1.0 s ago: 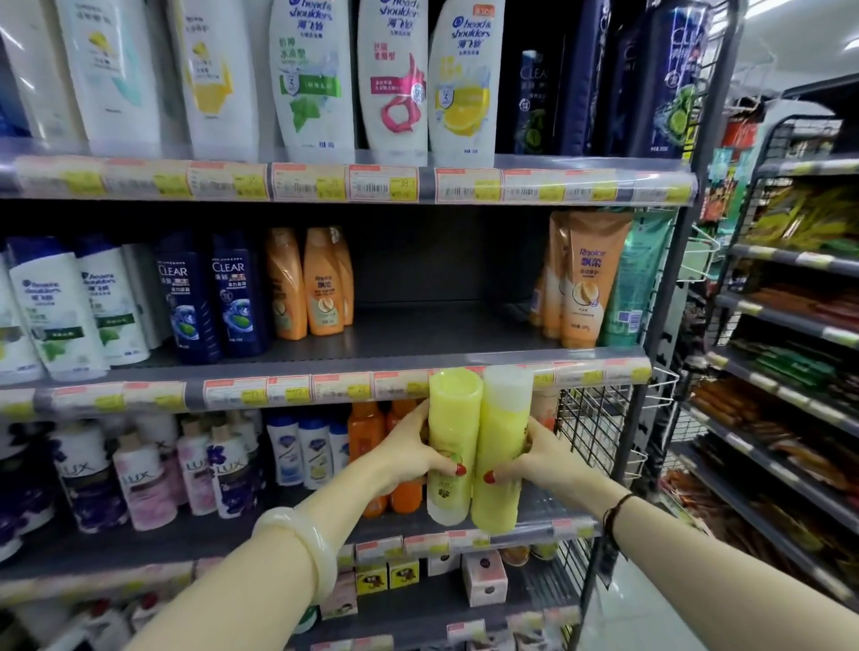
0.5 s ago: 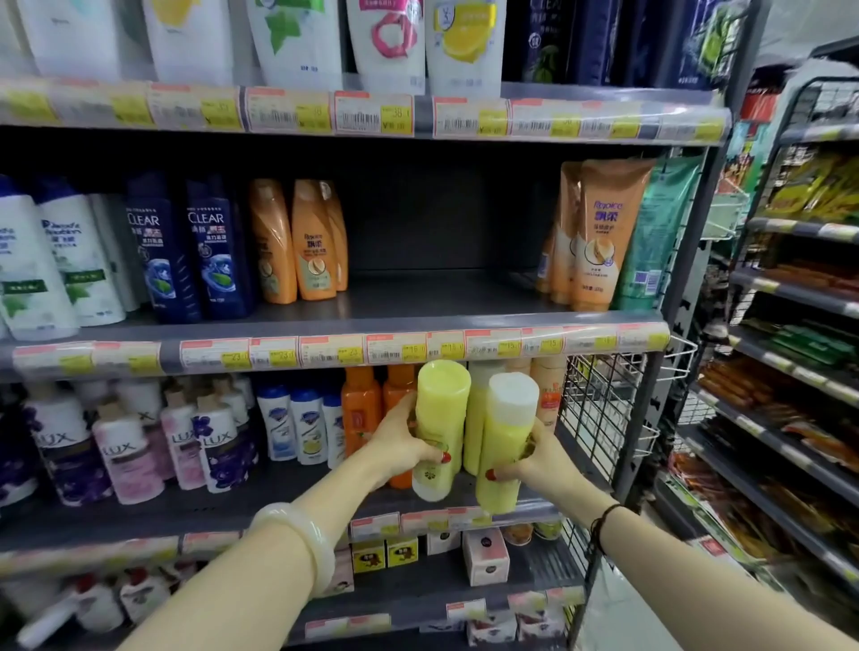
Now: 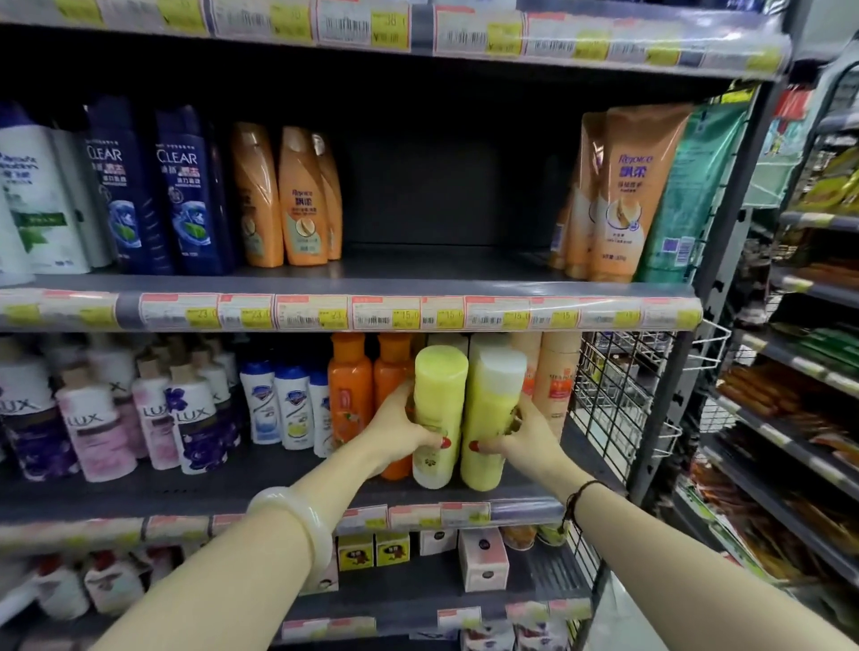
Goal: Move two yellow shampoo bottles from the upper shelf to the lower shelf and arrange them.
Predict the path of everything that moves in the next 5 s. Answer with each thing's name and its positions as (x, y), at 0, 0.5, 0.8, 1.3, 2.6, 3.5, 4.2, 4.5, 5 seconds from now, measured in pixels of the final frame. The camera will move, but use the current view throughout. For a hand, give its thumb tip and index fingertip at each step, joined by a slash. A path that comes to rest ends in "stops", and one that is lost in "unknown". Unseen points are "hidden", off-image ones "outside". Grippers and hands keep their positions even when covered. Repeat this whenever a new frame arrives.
yellow shampoo bottle with white cap: (436, 416) (438, 414) (444, 415) (436, 417) (395, 456) (398, 508) (428, 454) (451, 415) (442, 414)
left hand: (450, 445)/(434, 383) (450, 437)/(435, 380) (456, 438)/(441, 381) (453, 424)/(434, 386) (395, 462)/(369, 420) (423, 500)/(389, 500) (444, 498)/(425, 433) (460, 457)/(439, 400) (457, 447)/(429, 400)
right hand: (473, 450)/(491, 402) (466, 442)/(486, 401) (469, 443)/(485, 404) (497, 501)/(500, 481) (499, 497)/(499, 483) (495, 495)/(497, 483) (496, 493)/(496, 488) (499, 483)/(495, 491) (478, 473)/(488, 442)

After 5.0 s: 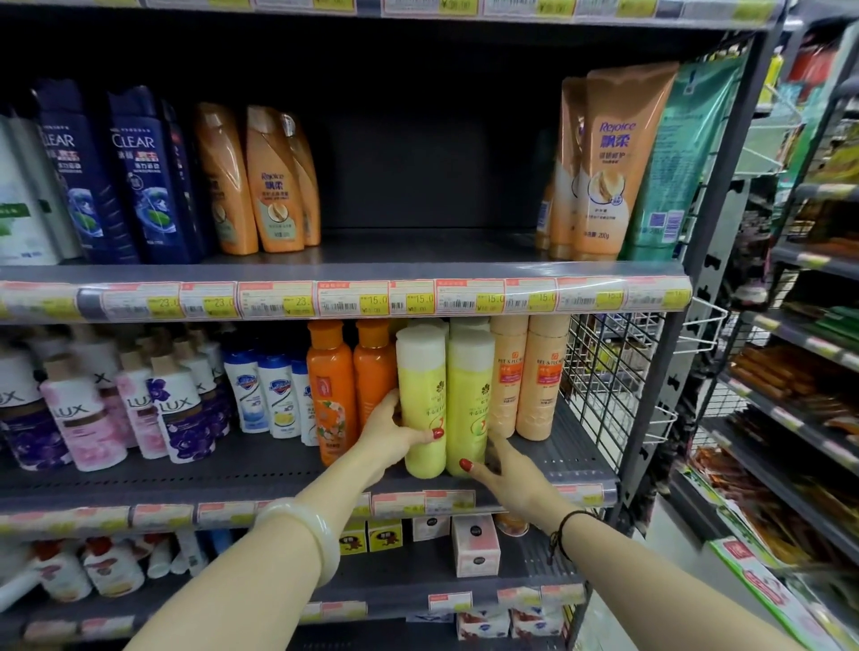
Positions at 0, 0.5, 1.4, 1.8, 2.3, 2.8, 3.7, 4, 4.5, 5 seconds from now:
left hand: (438, 435)/(413, 388) (435, 439)/(413, 396) (431, 442)/(421, 418) (431, 439)/(409, 421) (480, 454)/(440, 449) (543, 421)/(522, 399) (507, 439)/(489, 421) (539, 401)/(518, 369) (534, 393)/(496, 357) (537, 397)/(515, 369)
right hand: (461, 461)/(474, 430) (457, 439)/(472, 410) (463, 445)/(475, 411) (470, 445)/(483, 410) (526, 415)/(532, 404) (536, 420)/(556, 401) (533, 420)/(551, 403) (539, 405)/(561, 389) (542, 396)/(546, 380) (537, 395)/(545, 378)

